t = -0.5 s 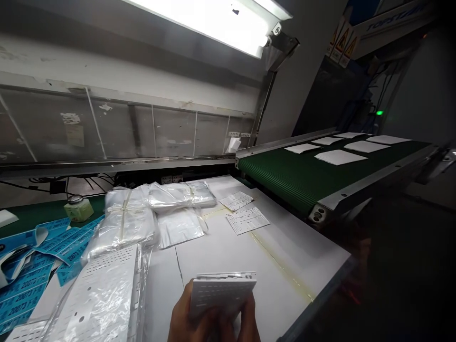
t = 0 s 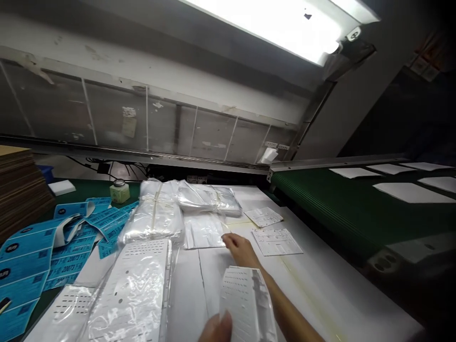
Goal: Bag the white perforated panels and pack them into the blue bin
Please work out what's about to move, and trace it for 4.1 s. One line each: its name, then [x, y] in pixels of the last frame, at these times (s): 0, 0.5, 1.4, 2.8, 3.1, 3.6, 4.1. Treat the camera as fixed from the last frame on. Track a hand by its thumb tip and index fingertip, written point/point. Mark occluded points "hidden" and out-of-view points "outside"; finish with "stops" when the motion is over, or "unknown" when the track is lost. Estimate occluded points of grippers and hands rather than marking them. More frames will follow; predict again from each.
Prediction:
white perforated panel: [246, 304] [256, 307] [272, 313] [281, 328] stops
clear plastic bag: [204, 231] [204, 231] [209, 232] [213, 233] stops

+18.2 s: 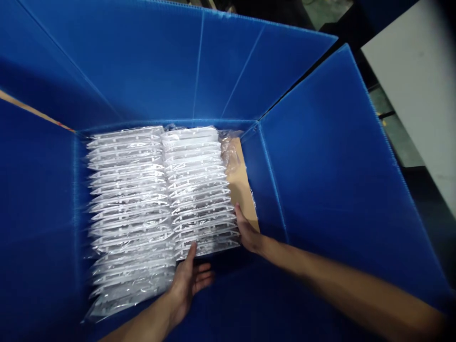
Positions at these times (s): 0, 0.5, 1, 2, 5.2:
bagged white perforated panels: [207, 245] [205, 259] hidden hidden hidden
left hand: [195, 244]/[199, 256] [222, 264]/[223, 277] unknown

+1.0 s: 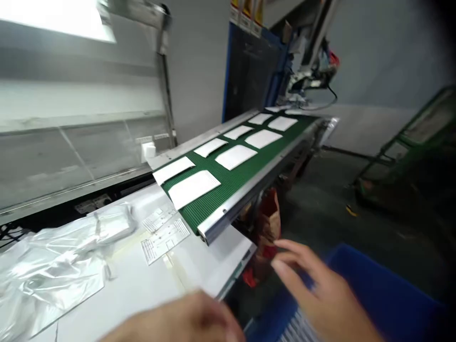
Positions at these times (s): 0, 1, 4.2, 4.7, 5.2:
white perforated panel: [173, 170] [49, 285] hidden hidden hidden
white perforated panel: [194, 188] [86, 205] hidden hidden outside
clear plastic bag: [61, 290] [61, 290] [67, 291] [55, 297] outside
left hand: [242, 323]/[249, 323] [79, 235]/[93, 247] [63, 286]/[73, 284] [59, 294]/[65, 296] outside
right hand: [285, 265]/[283, 245] [121, 212]/[128, 199] unknown

